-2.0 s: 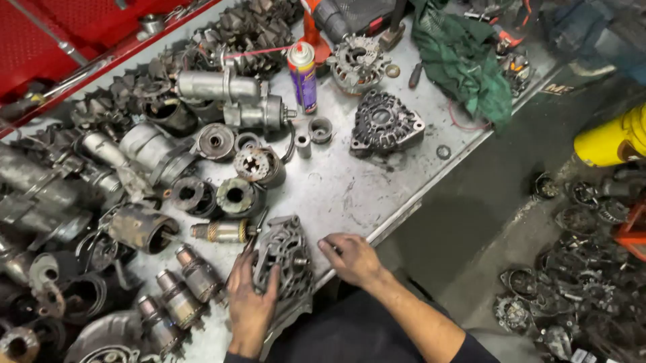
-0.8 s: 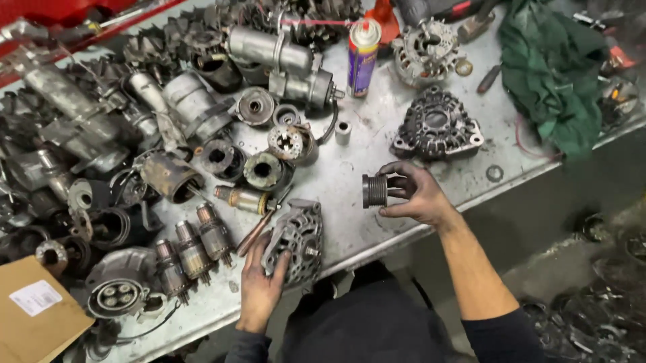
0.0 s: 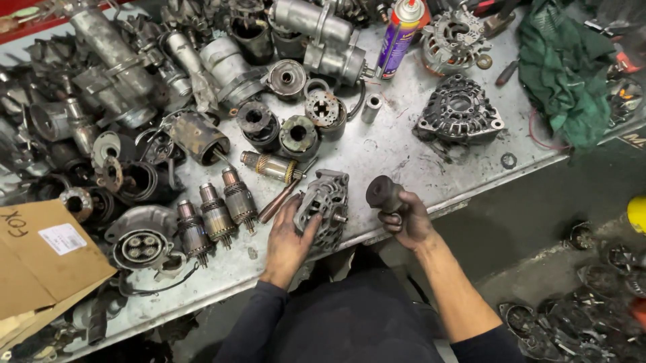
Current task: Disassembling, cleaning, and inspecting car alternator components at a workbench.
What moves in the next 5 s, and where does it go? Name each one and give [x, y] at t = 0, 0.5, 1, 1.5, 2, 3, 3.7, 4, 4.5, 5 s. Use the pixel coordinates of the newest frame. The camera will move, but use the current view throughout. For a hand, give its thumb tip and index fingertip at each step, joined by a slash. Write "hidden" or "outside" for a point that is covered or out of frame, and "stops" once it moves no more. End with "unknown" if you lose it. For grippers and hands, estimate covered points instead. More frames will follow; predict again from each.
black ribbed pulley: [385, 194] [369, 208] [388, 220] [458, 209] [502, 171] [563, 138] [567, 142] [561, 142] [572, 134] [605, 114]
green rag: [565, 73] [565, 73] [565, 73] [565, 73] [570, 37] [598, 44] [612, 46] [607, 38] [625, 47] outside
left hand: [317, 217]/[296, 199] [319, 216]/[296, 199] [331, 226]/[306, 198] [457, 241]/[442, 195] [512, 198]/[486, 170] [563, 165]/[540, 144] [559, 171]/[547, 146] [558, 170]/[538, 147] [524, 131]/[555, 147] [565, 128]/[561, 126]
right hand: [406, 196]/[385, 193] [378, 209]/[373, 207] [413, 210]/[376, 216] [455, 201]/[428, 207] [554, 109]/[576, 105] [549, 183]/[559, 158] [550, 198]/[565, 179] [547, 178]/[558, 149] [620, 182]/[599, 174] [573, 169]/[606, 138]

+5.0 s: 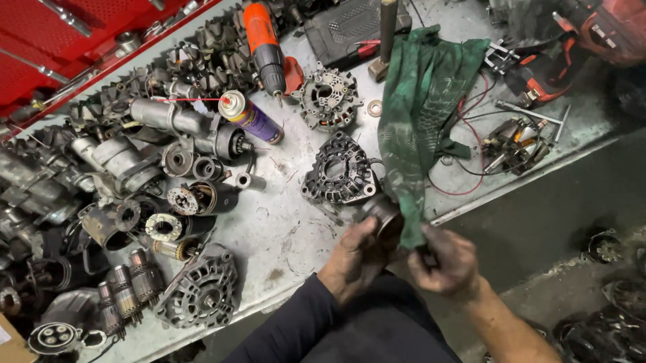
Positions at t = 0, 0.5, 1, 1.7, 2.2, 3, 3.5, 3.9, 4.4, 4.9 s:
black ribbed pulley: [382, 218] [373, 232] [383, 228] [363, 236] [303, 255] [219, 311] [218, 303] [197, 306] [198, 307] [204, 306]
silver alternator housing with shaft: [201, 289] [201, 289] [201, 289] [201, 289] [201, 289] [198, 292] [216, 278] stops
green rag: [421, 119] [418, 120] [422, 114] [419, 120] [494, 69] [472, 90] [460, 101] stops
left hand: [370, 221]/[388, 207] [364, 214]/[375, 210] [378, 214]/[381, 219] [356, 216]/[368, 219] [293, 232]/[323, 241] [145, 304]/[142, 285] [185, 307]/[177, 270] [176, 297]/[174, 272] stops
right hand: [412, 250]/[422, 226] [391, 261]/[392, 231] [398, 256]/[394, 229] [413, 248]/[405, 227] [419, 218]/[432, 187] [229, 322]/[244, 298] [220, 311]/[240, 295] [214, 322]/[229, 290] [281, 289]/[277, 285] [219, 318]/[217, 307]

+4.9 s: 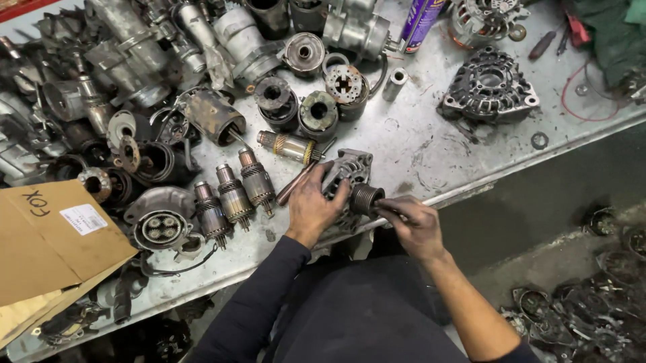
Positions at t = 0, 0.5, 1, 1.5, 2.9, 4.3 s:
right hand: [384, 213]/[384, 200] [376, 207]/[378, 198] [552, 118]/[561, 118] [574, 91]/[588, 88] [379, 207]/[383, 194] [380, 208]/[382, 199]

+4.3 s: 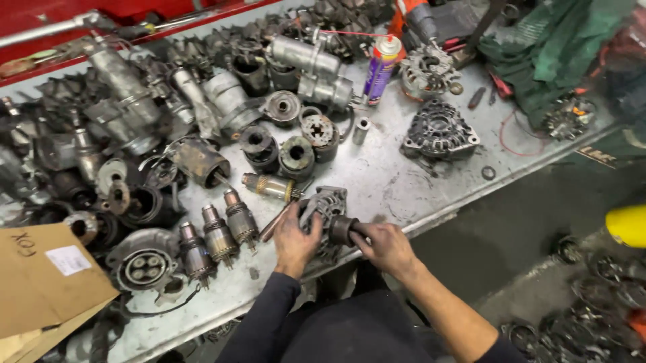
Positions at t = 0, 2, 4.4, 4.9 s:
right hand: [355, 237]/[356, 229] [350, 238]/[351, 230] [572, 4]/[588, 7] outside

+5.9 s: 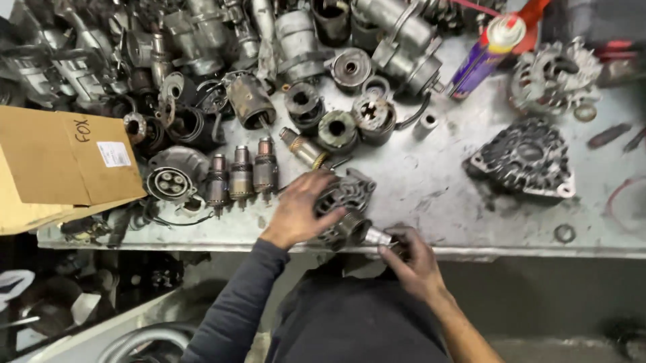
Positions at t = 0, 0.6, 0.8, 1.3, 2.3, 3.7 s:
chrome socket: [378, 237] [364, 233] [368, 234] [368, 235] [365, 234] [362, 237]
right hand: [385, 249]/[390, 233] [363, 243]/[369, 232] [365, 239]/[375, 234] [365, 233]/[376, 245] [356, 238]/[380, 237] [361, 242]/[377, 236]

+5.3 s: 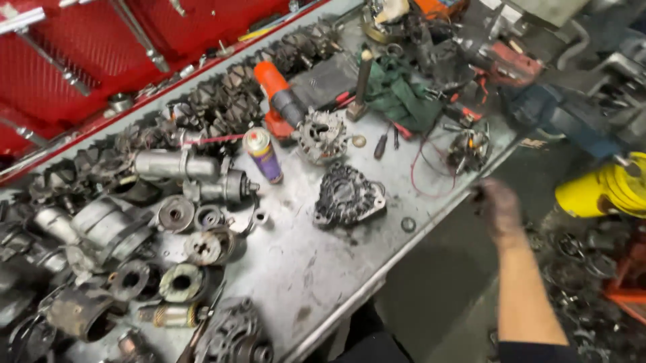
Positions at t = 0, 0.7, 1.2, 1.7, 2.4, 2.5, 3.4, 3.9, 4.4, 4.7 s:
silver alternator housing with shaft: hidden hidden [226, 360] [228, 352] [227, 356] [229, 354] [230, 346] [235, 340] stops
red cordless impact wrench: [505, 63] [490, 65] [528, 86] [471, 246] outside outside outside outside outside outside
right hand: [483, 184]/[473, 186] [468, 100]/[470, 82] [493, 144]/[489, 125] [450, 313]/[441, 287] outside outside outside outside outside outside

